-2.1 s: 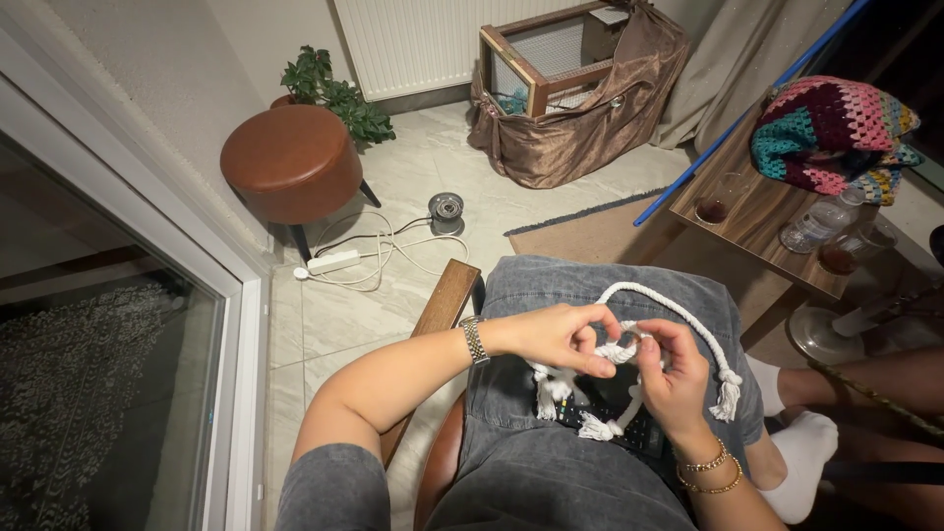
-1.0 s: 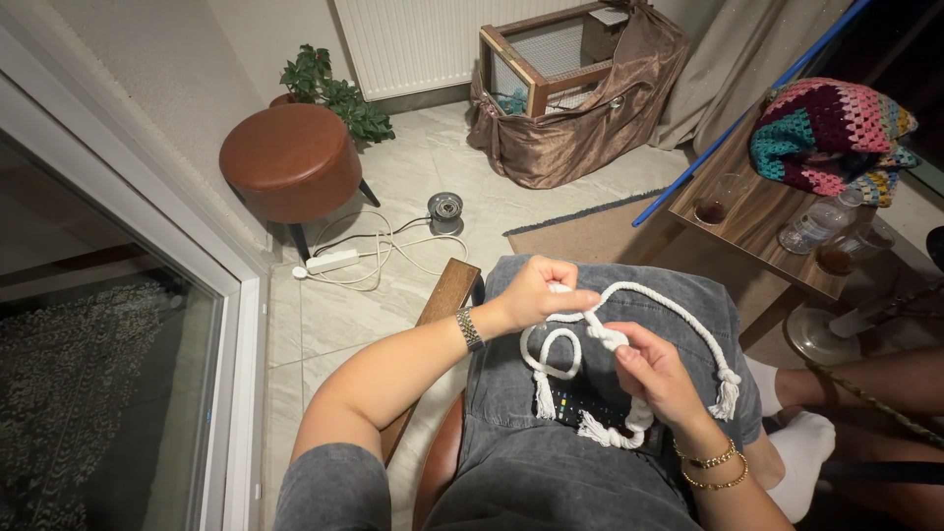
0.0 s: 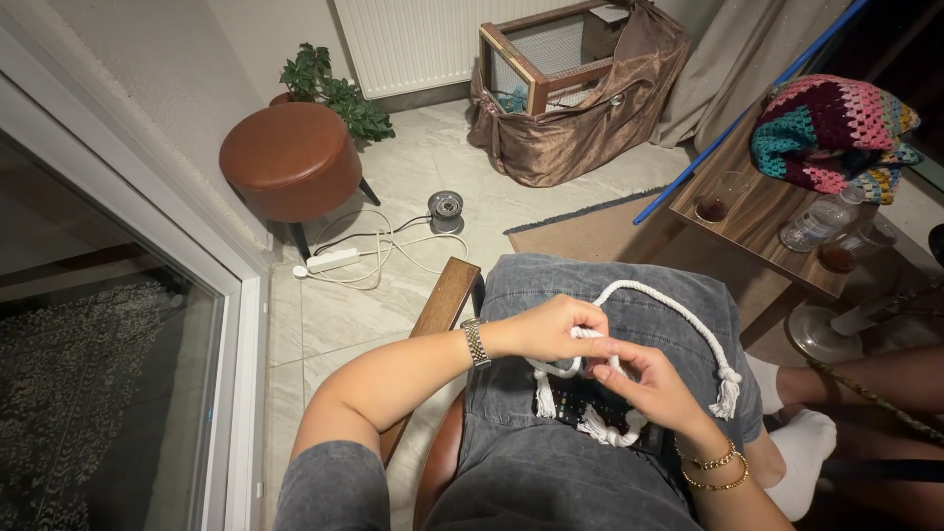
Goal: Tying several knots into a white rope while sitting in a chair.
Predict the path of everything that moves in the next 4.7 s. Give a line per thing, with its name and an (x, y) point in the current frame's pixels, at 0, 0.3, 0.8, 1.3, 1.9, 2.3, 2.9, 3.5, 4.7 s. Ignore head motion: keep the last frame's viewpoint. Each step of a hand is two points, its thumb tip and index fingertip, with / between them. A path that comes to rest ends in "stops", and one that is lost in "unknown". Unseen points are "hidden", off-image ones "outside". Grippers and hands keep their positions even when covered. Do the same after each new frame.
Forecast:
white knotted rope: (611, 358) (614, 351) (619, 344) (621, 347) (630, 342) (618, 344) (612, 361) (590, 348) (598, 352)
left hand: (613, 353)/(598, 352) (602, 309)/(590, 323) (570, 260)/(559, 279) (610, 333)/(626, 312) (600, 336)/(598, 340) (596, 307)/(620, 318) (596, 351)/(601, 344) (596, 367)/(601, 366) (610, 365)/(624, 365)
right hand: (599, 373)/(585, 359) (604, 363)/(598, 368) (619, 352)/(604, 358) (631, 349)/(609, 367) (642, 342)/(626, 338) (626, 345)/(618, 344) (628, 344)/(603, 341) (687, 351)/(691, 340) (643, 390)/(620, 353)

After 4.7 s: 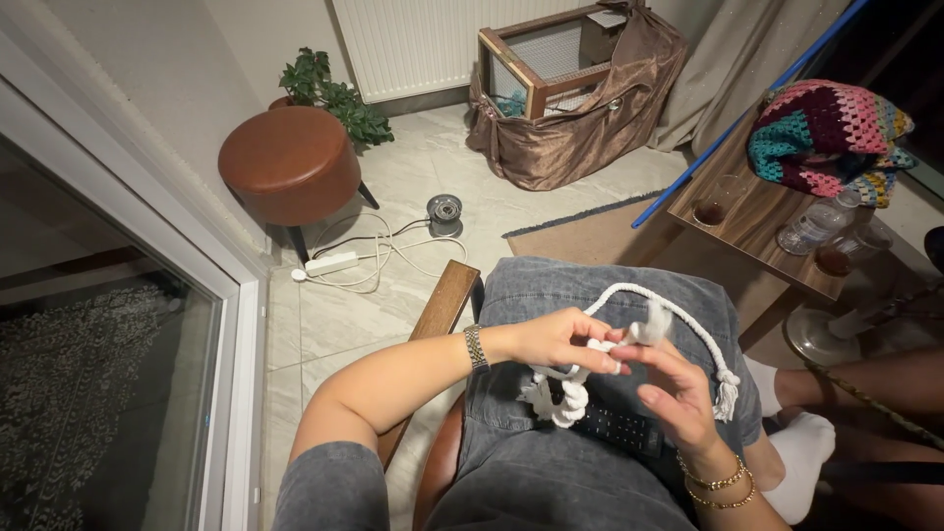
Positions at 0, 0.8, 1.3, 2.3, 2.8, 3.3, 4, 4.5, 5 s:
white knotted rope: (597, 354) (603, 344) (602, 347) (598, 329) (602, 333) (605, 339) (607, 344) (617, 333) (610, 338)
left hand: (609, 367)/(623, 367) (607, 358)/(609, 336) (605, 363)/(603, 345) (605, 338)/(607, 315) (605, 345)/(605, 310) (609, 354)/(610, 328) (602, 356)/(611, 341) (609, 350)/(617, 326) (603, 361)/(612, 346)
right hand: (642, 392)/(620, 355) (616, 358)/(621, 323) (616, 351)/(624, 328) (612, 342)/(622, 325) (616, 339)/(619, 321) (614, 344)/(625, 333) (620, 357)/(624, 349) (627, 355)/(638, 349) (627, 361)/(618, 352)

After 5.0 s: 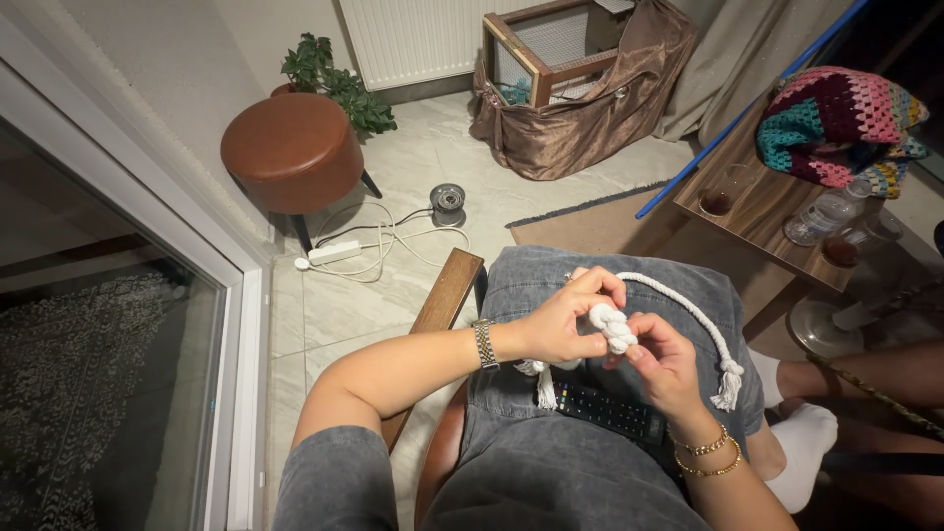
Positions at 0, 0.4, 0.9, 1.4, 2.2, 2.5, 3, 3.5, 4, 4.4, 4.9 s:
white knotted rope: (612, 326) (620, 333) (606, 346) (605, 332) (610, 333) (611, 331) (602, 347) (616, 336) (603, 345) (601, 367) (641, 301)
left hand: (605, 348)/(614, 333) (608, 357)/(623, 335) (599, 365)/(605, 342) (609, 349)/(602, 323) (601, 345)/(605, 320) (600, 348)/(611, 323) (608, 353)/(637, 327) (598, 340)/(621, 322) (600, 357)/(598, 341) (594, 370)/(601, 381) (596, 295)/(608, 288)
right hand: (629, 348)/(620, 340) (634, 353)/(639, 341) (633, 344)/(626, 339) (611, 347)/(617, 333) (614, 344)/(617, 336) (609, 344)/(615, 322) (620, 338)/(616, 331) (630, 336)/(619, 334) (621, 345)/(611, 357) (620, 369)/(609, 389) (715, 301)/(689, 301)

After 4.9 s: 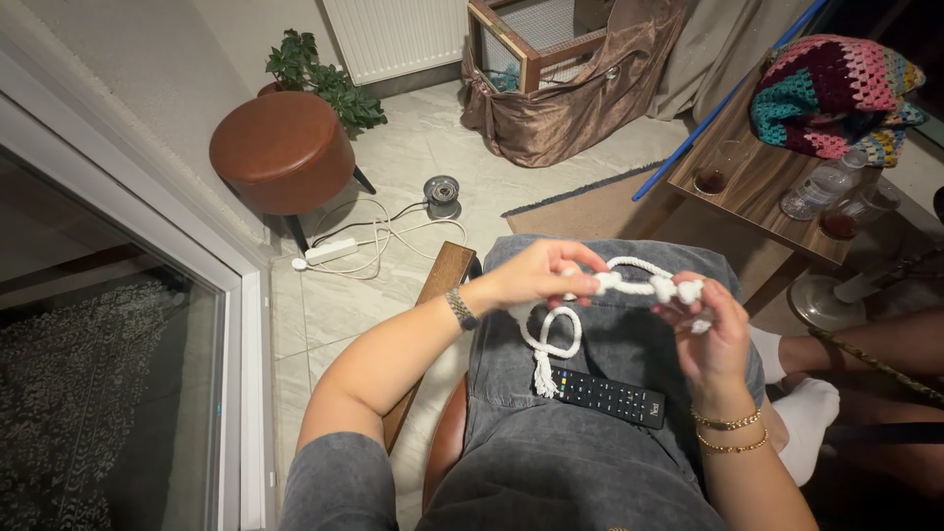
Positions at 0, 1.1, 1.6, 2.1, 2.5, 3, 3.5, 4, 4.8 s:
white knotted rope: (637, 288) (612, 331) (624, 307) (601, 317) (594, 324) (604, 320) (616, 321) (603, 355) (624, 322)
left hand: (591, 283)/(603, 276) (608, 321)/(612, 323) (602, 289)/(606, 274) (603, 318)/(606, 303) (598, 328)/(590, 311) (599, 318)/(593, 306) (601, 309)/(607, 297) (592, 357)/(597, 355) (616, 320)/(613, 290)
right hand: (712, 285)/(686, 286) (603, 348)/(605, 305) (619, 330)/(610, 306) (610, 323)/(607, 303) (595, 336)/(610, 326) (615, 327)/(622, 312) (612, 343)/(623, 348) (684, 305)/(659, 314) (638, 316)/(608, 333)

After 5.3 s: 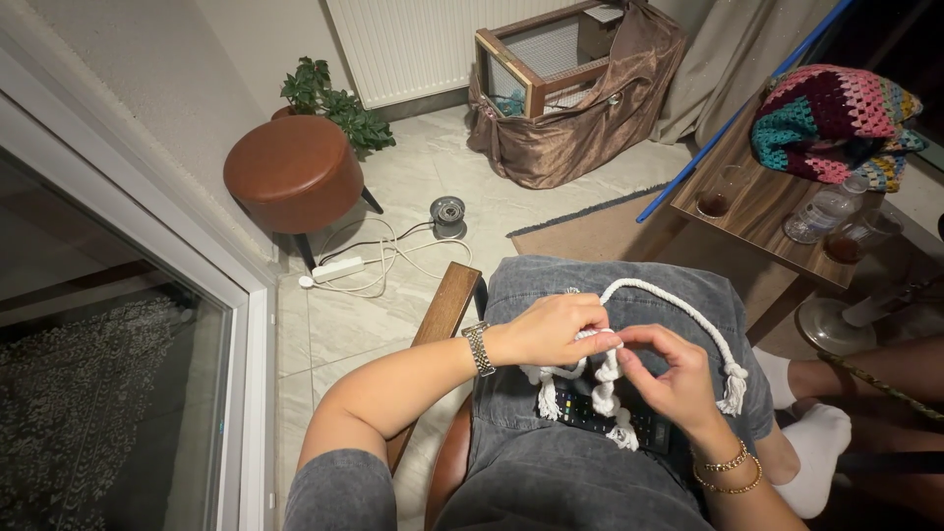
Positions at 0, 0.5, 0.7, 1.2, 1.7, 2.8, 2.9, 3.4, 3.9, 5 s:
white knotted rope: (608, 366) (602, 362) (604, 362) (595, 353) (602, 333) (591, 299) (589, 303) (618, 296) (610, 327) (611, 347)
left hand: (614, 348)/(597, 337) (605, 361)/(595, 349) (597, 356)/(594, 343) (599, 353)/(583, 341) (594, 318)/(592, 313) (548, 242)/(564, 273) (549, 243)/(560, 278) (570, 258)/(600, 277) (610, 335)/(615, 328) (604, 360)/(616, 337)
right hand: (621, 351)/(621, 338) (609, 366)/(621, 359) (614, 368)/(624, 362) (602, 359)/(612, 347) (626, 367)/(633, 332) (691, 340)/(664, 328) (673, 320)/(653, 311) (624, 337)/(637, 329) (618, 343)/(617, 318) (609, 356)/(622, 340)

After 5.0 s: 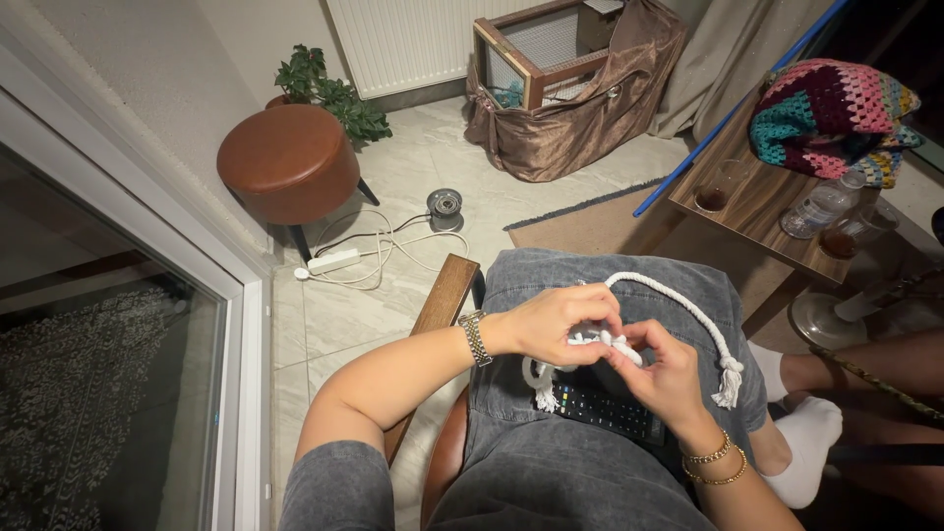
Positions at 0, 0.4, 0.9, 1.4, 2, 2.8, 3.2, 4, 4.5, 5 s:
white knotted rope: (609, 341) (606, 340) (618, 341) (595, 343) (606, 340) (561, 323) (620, 340) (601, 352) (602, 356) (608, 364)
left hand: (603, 354)/(615, 331) (605, 348)/(598, 331) (606, 341)/(608, 329) (597, 353)/(586, 339) (596, 330)/(586, 316) (545, 216)/(565, 233) (603, 335)/(597, 333) (601, 351)/(600, 337) (591, 354)/(588, 335) (600, 362)/(596, 344)
right hand: (606, 350)/(620, 334) (605, 352)/(617, 341) (621, 346)/(627, 337) (593, 361)/(608, 348) (630, 349)/(630, 345) (596, 358)/(593, 368) (622, 346)/(647, 307) (609, 358)/(619, 350) (600, 371)/(613, 355) (620, 373)/(626, 362)

